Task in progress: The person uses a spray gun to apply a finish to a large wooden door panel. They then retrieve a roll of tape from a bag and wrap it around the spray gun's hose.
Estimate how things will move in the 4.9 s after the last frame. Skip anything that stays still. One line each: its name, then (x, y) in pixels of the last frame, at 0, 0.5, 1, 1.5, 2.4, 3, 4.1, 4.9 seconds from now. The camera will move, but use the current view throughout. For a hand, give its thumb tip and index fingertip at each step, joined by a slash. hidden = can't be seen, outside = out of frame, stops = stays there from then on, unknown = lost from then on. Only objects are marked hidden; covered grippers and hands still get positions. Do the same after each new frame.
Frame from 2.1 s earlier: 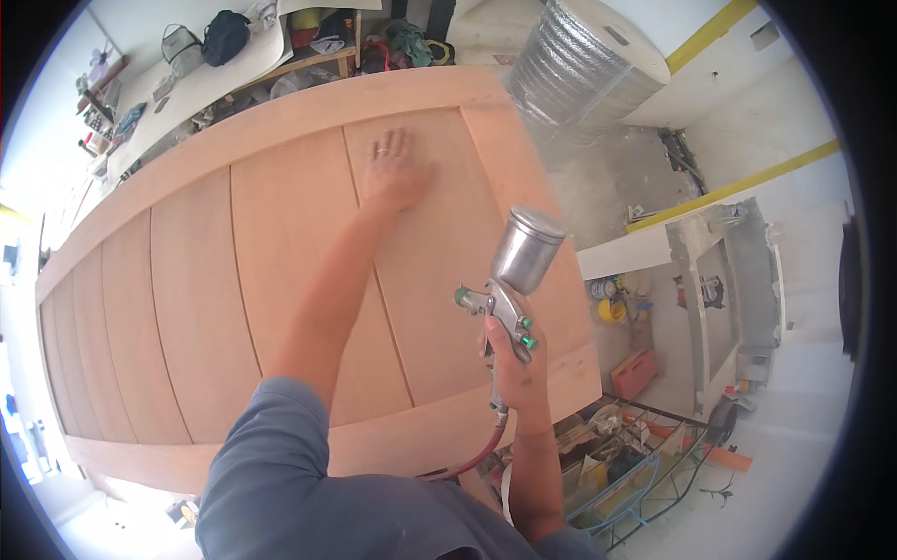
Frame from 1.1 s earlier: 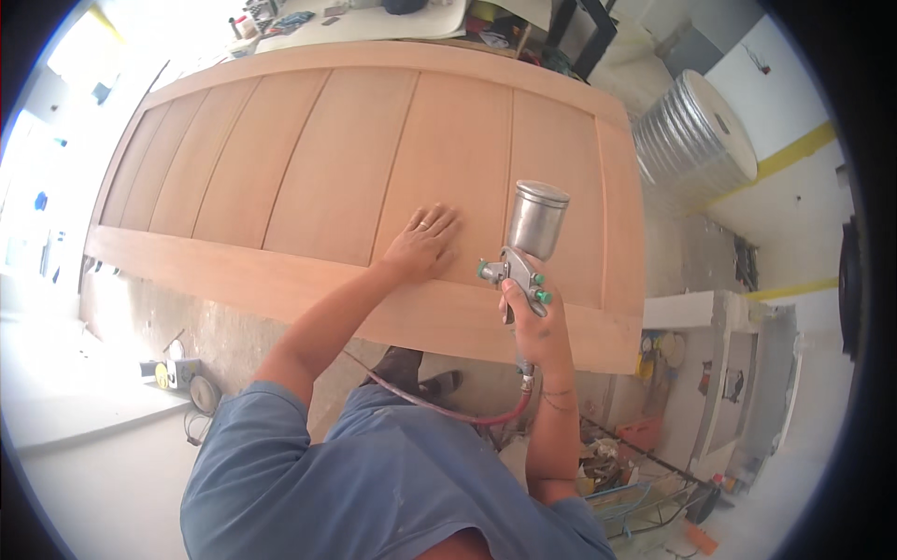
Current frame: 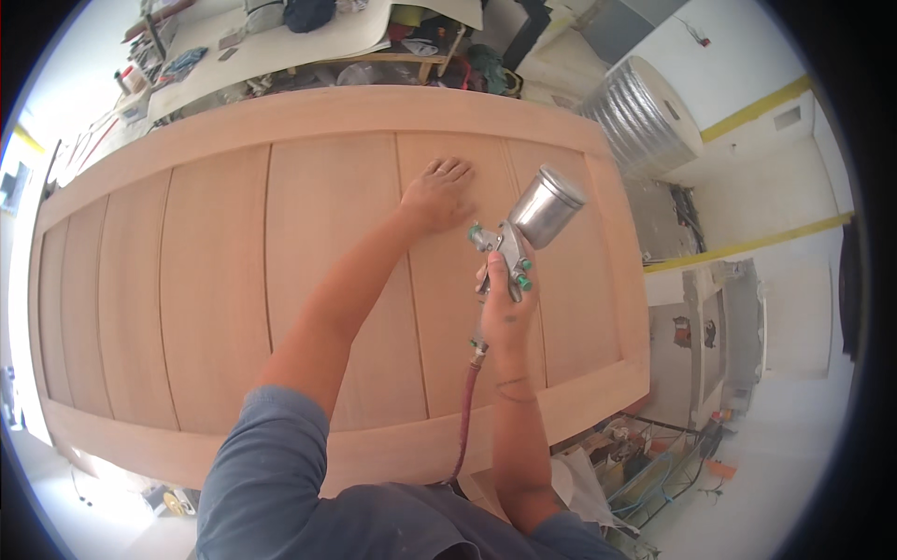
silver spray gun with paint cup: (512, 248) (437, 314) (392, 395) (328, 381) (222, 314) (164, 397) (105, 326) (59, 360)
red air hose: (465, 420) (484, 464) (462, 511) (388, 509) (233, 477) (238, 519) (123, 454) (111, 466)
left hand: (468, 195)/(453, 157) (390, 246)/(361, 206) (319, 326)/(275, 299) (281, 309)/(239, 284) (223, 202)/(207, 174) (179, 333)/(154, 310) (133, 249)/(123, 222) (88, 320)/(75, 318)
right hand: (497, 254)/(504, 229) (429, 327)/(423, 298) (384, 417)/(368, 386) (321, 396)/(311, 375) (213, 335)/(222, 302) (163, 417)/(158, 387) (101, 339)/(109, 325) (59, 374)/(58, 353)

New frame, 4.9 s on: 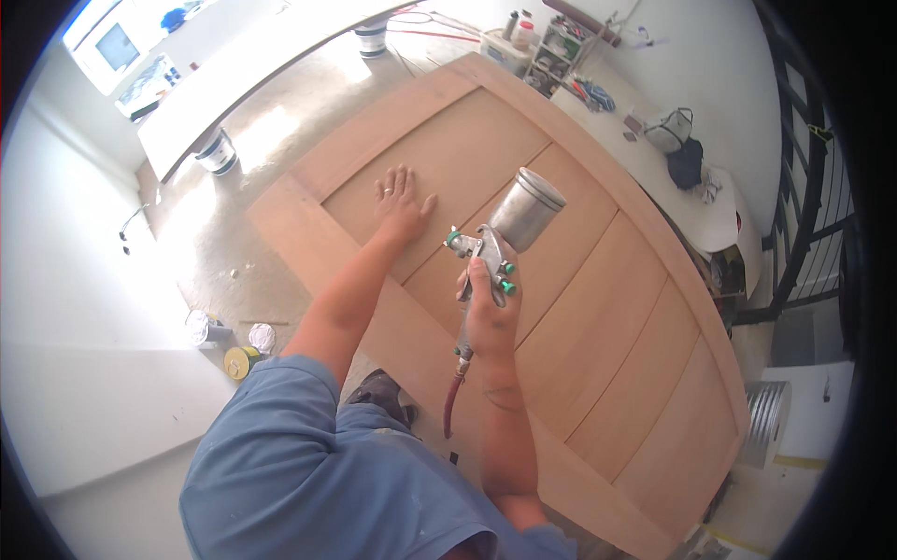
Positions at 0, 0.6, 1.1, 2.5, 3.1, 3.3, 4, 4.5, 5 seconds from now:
silver spray gun with paint cup: (492, 248) (425, 198) (465, 172) (458, 309) (395, 313) (343, 289) (283, 295) (211, 192) (227, 146)
red air hose: (450, 406) (411, 353) (388, 289) (459, 451) (395, 450) (363, 425) (312, 199) (265, 130) (339, 88)
left hand: (434, 196)/(406, 169) (415, 203)/(406, 167) (471, 160)/(471, 130) (383, 251)/(361, 216) (351, 250)/(333, 221) (321, 254)/(308, 232) (273, 349)/(282, 351) (197, 212)/(212, 206) (214, 154)/(220, 134)
right hand: (481, 259)/(485, 234) (413, 202)/(410, 195) (451, 174)/(461, 166) (442, 324)/(445, 296) (382, 339)/(391, 303) (337, 319)/(341, 289) (285, 316)/(290, 309) (206, 217)/(210, 188) (206, 178)/(223, 139)

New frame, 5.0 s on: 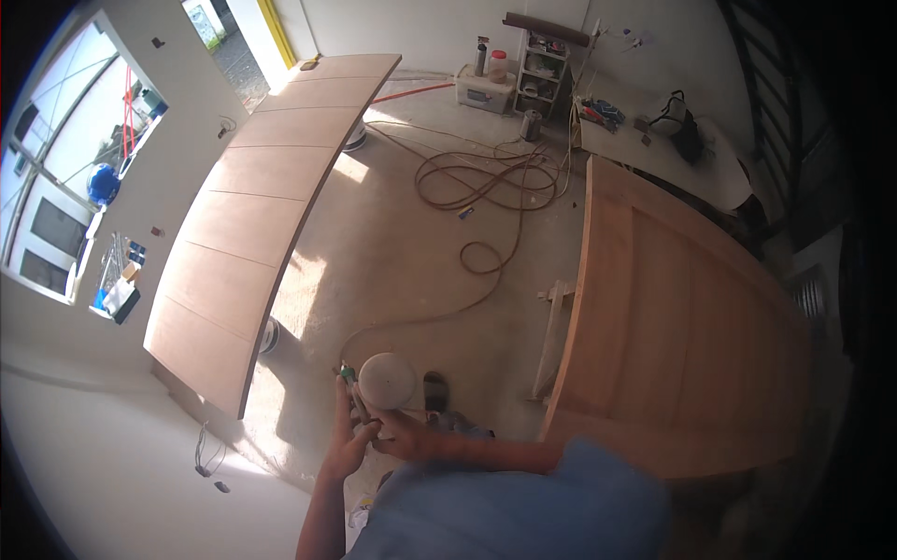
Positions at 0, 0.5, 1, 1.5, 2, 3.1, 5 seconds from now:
silver spray gun with paint cup: (376, 395) (380, 300) (379, 241) (382, 205) (429, 227) (440, 239) (478, 274)
red air hose: (488, 266) (466, 229) (463, 223) (475, 227) (506, 247) (519, 255) (528, 228)
left hand: (377, 419)/(342, 377) (379, 338)/(359, 283) (364, 270)/(379, 235) (370, 233)/(386, 214) (417, 239)/(430, 233) (439, 248)/(441, 249) (475, 271)/(485, 253)
right hand: (374, 443)/(361, 388) (366, 367)/(369, 294) (386, 292)/(397, 269) (561, 375)/(594, 397) (516, 243)/(522, 240) (631, 345)/(652, 357) (544, 281)/(533, 273)

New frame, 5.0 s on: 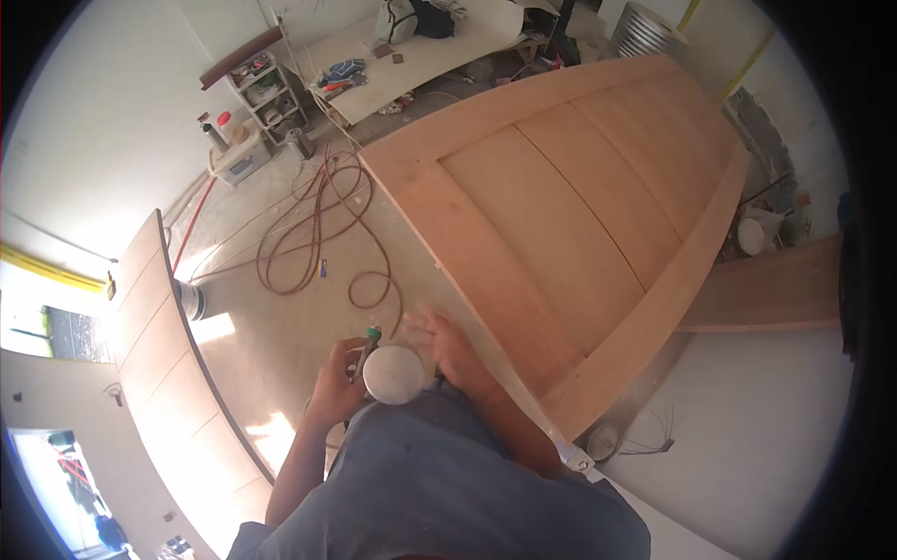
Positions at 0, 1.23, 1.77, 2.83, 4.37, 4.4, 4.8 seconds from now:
silver spray gun with paint cup: (378, 367) (292, 423) (330, 404) (343, 409) (353, 384) stops
red air hose: (373, 286) (315, 321) (300, 324) (289, 332) (286, 343) stops
left hand: (374, 370)/(365, 343) (308, 437)/(296, 412) (319, 434)/(302, 399) (323, 436)/(303, 402) (328, 419)/(320, 385) stops
right hand: (431, 311)/(416, 307) (281, 344)/(306, 366) (307, 352)/(333, 361) (308, 348)/(326, 346) (303, 342)/(319, 335) (305, 337)/(319, 332) (316, 331)/(330, 335)

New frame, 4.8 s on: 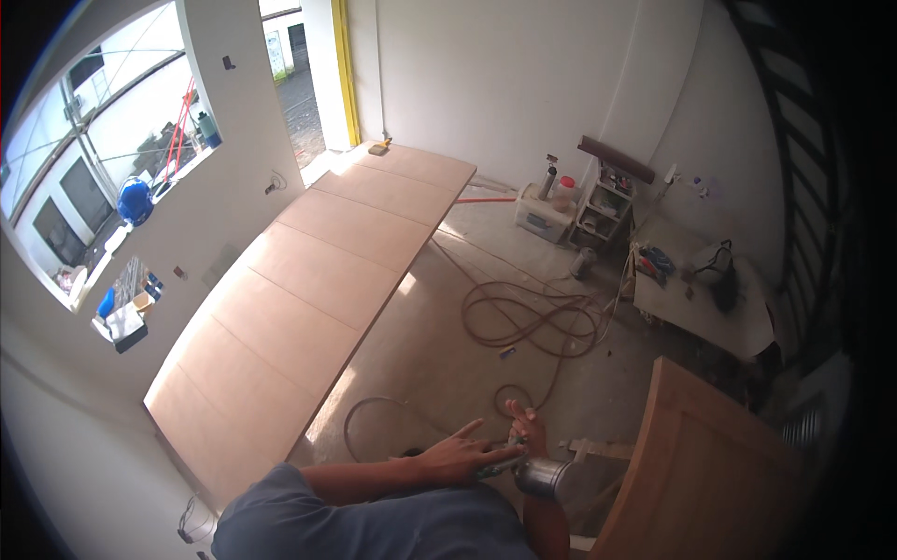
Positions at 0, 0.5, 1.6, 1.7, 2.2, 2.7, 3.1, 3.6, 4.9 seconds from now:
silver spray gun with paint cup: (523, 466) (520, 468) (511, 463) (509, 464) (510, 424) (538, 345) (535, 361) (530, 385) (516, 402)
red air hose: (516, 395) (518, 395) (549, 404) (548, 405) (563, 415) (573, 436) (571, 438) (580, 444) (583, 446)
left hand: (486, 473)/(524, 448) (487, 477)/(525, 448) (482, 473)/(512, 443) (480, 472)/(510, 442) (492, 437)/(498, 401) (524, 373)/(516, 334) (501, 362)/(503, 344) (472, 317)/(455, 334) (487, 341)/(480, 348)
right hand: (525, 409)/(530, 422) (515, 408)/(532, 419) (513, 407)/(520, 421) (504, 415)/(518, 426) (509, 427)/(500, 421) (462, 416)/(512, 369) (492, 428)/(505, 403) (509, 440)/(513, 412) (497, 448)/(498, 439)

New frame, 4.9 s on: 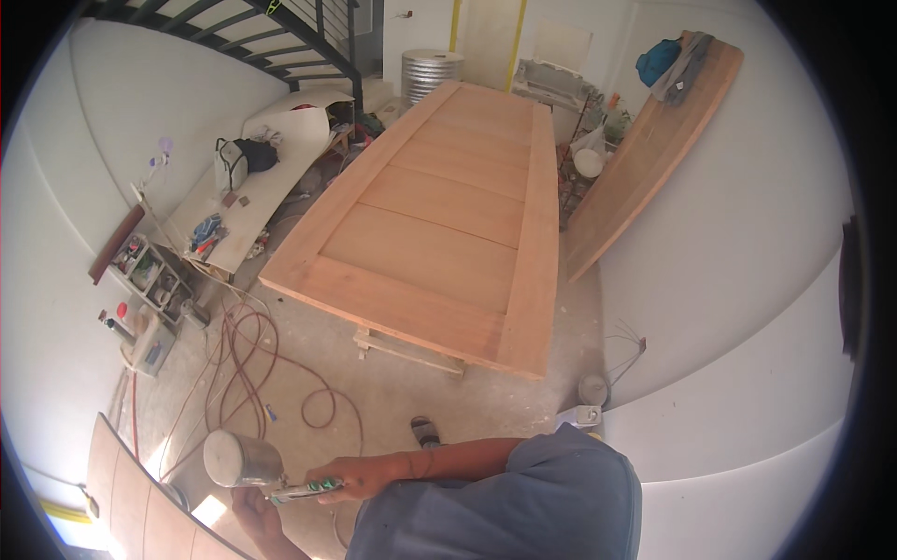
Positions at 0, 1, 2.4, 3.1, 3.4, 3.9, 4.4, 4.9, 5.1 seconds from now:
silver spray gun with paint cup: (273, 482) (276, 490) (310, 461) (336, 496) (353, 475) (402, 405) (403, 440) (388, 439) (364, 442)
red air hose: (322, 405) (318, 406) (271, 457) (287, 442) (294, 436) (295, 450) (313, 425) (312, 421) (306, 416)
left hand: (232, 481)/(239, 490) (246, 489)/(244, 479) (265, 474)/(279, 482) (347, 496)/(336, 479) (377, 502)/(368, 481) (390, 498)/(392, 492) (398, 534)/(399, 533) (404, 541)/(405, 544) (392, 538)/(396, 541)
right hand: (320, 501)/(314, 495) (321, 508)/(320, 502) (338, 485)/(336, 478) (366, 497)/(362, 485) (385, 476)/(392, 469) (421, 386)/(428, 395) (420, 443)/(417, 429) (398, 447)/(411, 439) (379, 451)/(388, 445)

